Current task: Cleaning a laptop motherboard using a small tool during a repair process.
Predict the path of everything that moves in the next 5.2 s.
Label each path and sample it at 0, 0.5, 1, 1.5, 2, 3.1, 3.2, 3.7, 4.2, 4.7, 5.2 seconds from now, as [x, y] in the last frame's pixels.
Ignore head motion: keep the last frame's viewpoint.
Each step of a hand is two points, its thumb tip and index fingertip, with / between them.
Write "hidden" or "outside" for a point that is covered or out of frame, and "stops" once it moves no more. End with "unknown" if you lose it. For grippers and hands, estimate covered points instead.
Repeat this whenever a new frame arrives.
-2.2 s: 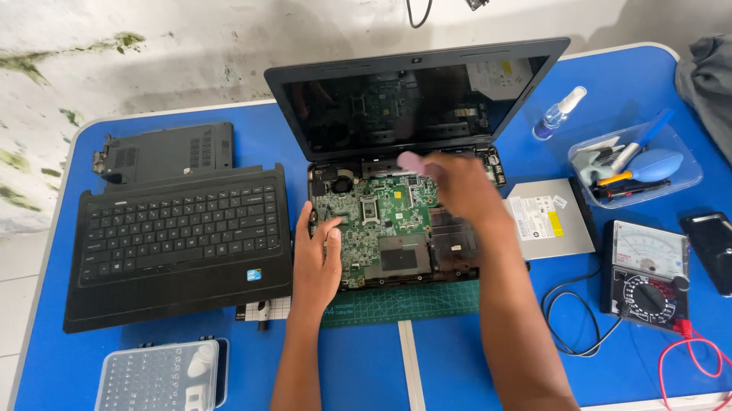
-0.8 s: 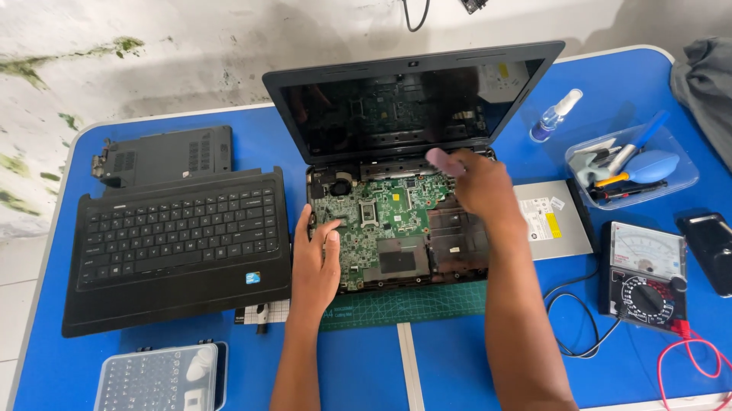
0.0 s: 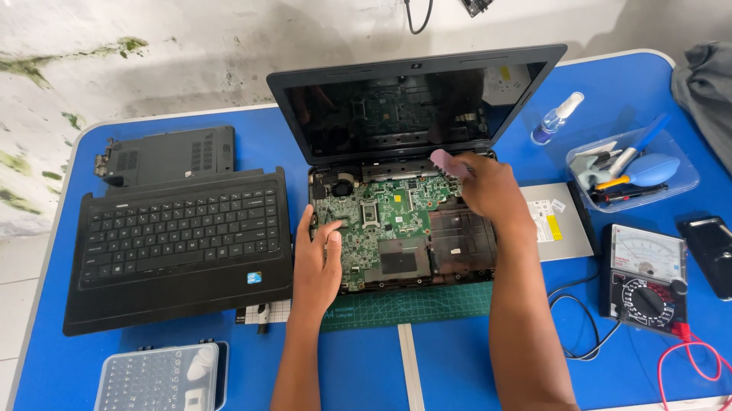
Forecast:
small pink brush: [450, 164] [450, 162] [429, 165] [416, 169] [448, 164] [452, 164] [477, 162] [411, 171] [485, 162] [475, 162] [493, 164]
right hand: [469, 176]/[449, 161] [470, 173]/[451, 161] [448, 180]/[426, 168] [433, 185]/[409, 170] [470, 178]/[449, 163] [469, 177]/[450, 162] [498, 176]/[477, 164] [429, 184]/[404, 174] [498, 181]/[485, 162] [495, 178]/[476, 164] [502, 185]/[497, 164]

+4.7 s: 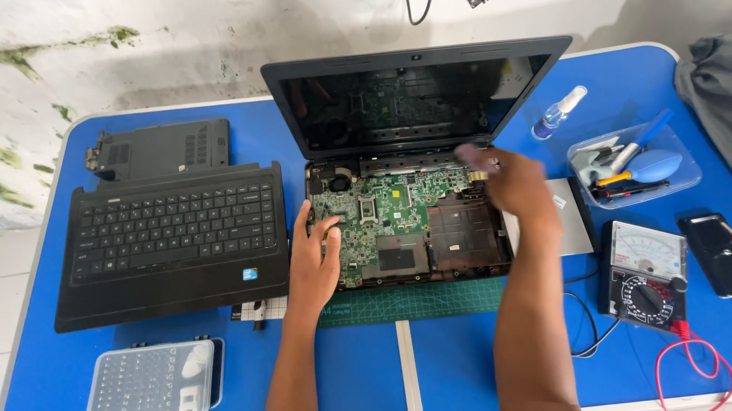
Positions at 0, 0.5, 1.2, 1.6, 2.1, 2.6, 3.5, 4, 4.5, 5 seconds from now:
small pink brush: [475, 158] [493, 159] [477, 154] [475, 155] [476, 159] [470, 165] [495, 166] [475, 171] [490, 170] [490, 173]
left hand: [335, 229]/[340, 218] [336, 229]/[340, 217] [336, 229]/[340, 217] [338, 231]/[340, 220] [340, 232]/[342, 221] [340, 231]/[338, 220] [343, 232]/[340, 221] [349, 235]/[342, 222] stops
right hand: [494, 174]/[475, 159] [502, 181]/[497, 159] [470, 183]/[477, 150] [473, 188]/[476, 153] [480, 187]/[474, 163] [464, 190]/[461, 170] [488, 191]/[494, 169] [473, 198]/[475, 172] [484, 197]/[491, 175] [485, 203]/[486, 177]

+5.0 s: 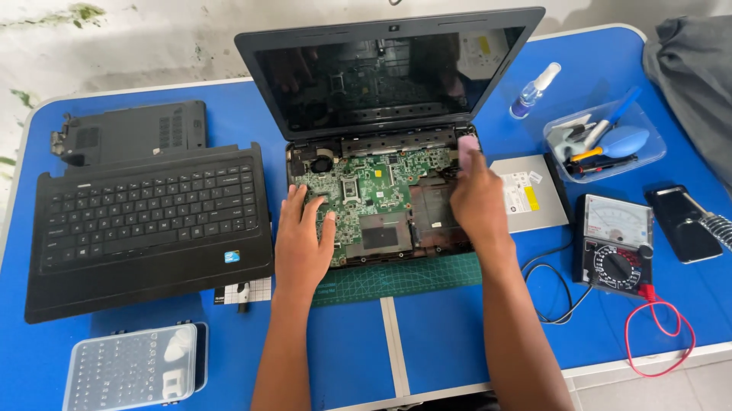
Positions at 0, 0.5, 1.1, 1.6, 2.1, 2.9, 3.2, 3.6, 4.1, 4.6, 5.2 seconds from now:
small pink brush: [468, 150] [433, 157] [413, 158] [424, 156] [421, 157] [442, 152] [407, 161] [415, 159] [440, 154] [400, 167] [410, 162]
right hand: [464, 180]/[465, 154] [436, 191]/[424, 162] [423, 185]/[410, 159] [430, 182]/[417, 152] [427, 187]/[413, 157] [446, 181]/[434, 154] [418, 186]/[402, 158] [420, 184]/[412, 164] [448, 177]/[438, 157] [401, 194]/[393, 171] [421, 187]/[412, 169]

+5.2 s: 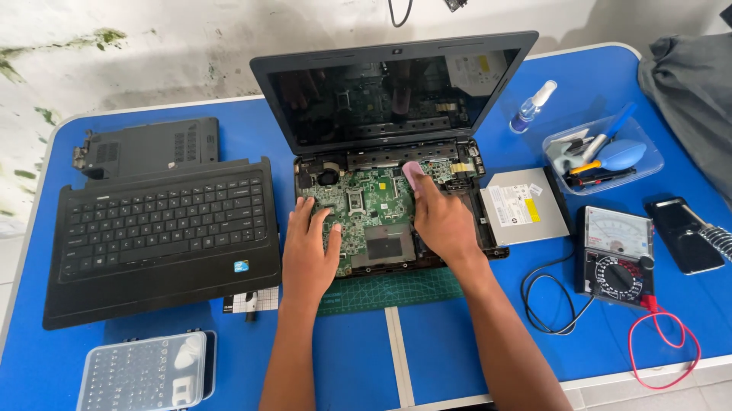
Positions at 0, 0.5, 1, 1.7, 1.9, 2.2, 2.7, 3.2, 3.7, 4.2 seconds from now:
small pink brush: [413, 175] [428, 169] [425, 171] [407, 179] [419, 174] [406, 178] [412, 176] [410, 181] [409, 190] [405, 202]
right hand: [424, 198]/[415, 181] [433, 193]/[425, 176] [431, 193]/[426, 170] [415, 202]/[406, 179] [427, 196]/[422, 173] [413, 199]/[407, 177] [421, 197]/[413, 173] [419, 203]/[406, 181] [421, 210]/[409, 205] [418, 218]/[402, 205]

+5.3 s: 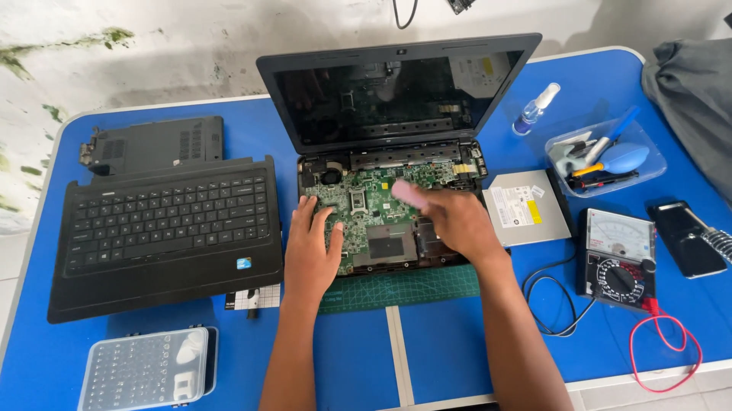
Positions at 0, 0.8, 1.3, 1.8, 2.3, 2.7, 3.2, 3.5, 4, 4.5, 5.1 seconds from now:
small pink brush: [408, 194] [404, 212] [417, 189] [407, 203] [406, 211] [403, 210] [407, 216] [410, 219] [416, 197] [412, 205] [405, 209]
right hand: [426, 212]/[412, 194] [420, 224]/[403, 211] [418, 203]/[418, 179] [418, 208]/[425, 197] [417, 216]/[431, 215] [414, 217]/[431, 218] [417, 219]/[430, 219] [420, 223]/[431, 222] [427, 207]/[443, 206] [421, 211]/[442, 214] [412, 216]/[426, 215]

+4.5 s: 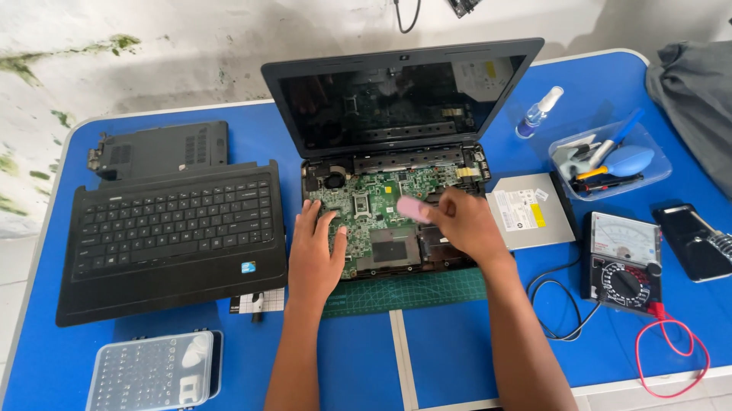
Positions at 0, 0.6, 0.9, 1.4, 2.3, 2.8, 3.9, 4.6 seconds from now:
small pink brush: [414, 209] [407, 212] [412, 211] [415, 203] [401, 228] [408, 204] [413, 201] [407, 207]
right hand: [424, 214]/[445, 218] [414, 220]/[429, 218] [421, 216]/[436, 217] [423, 213]/[438, 213] [411, 229]/[424, 235] [418, 210]/[432, 217] [422, 210]/[440, 212] [419, 212]/[432, 216]

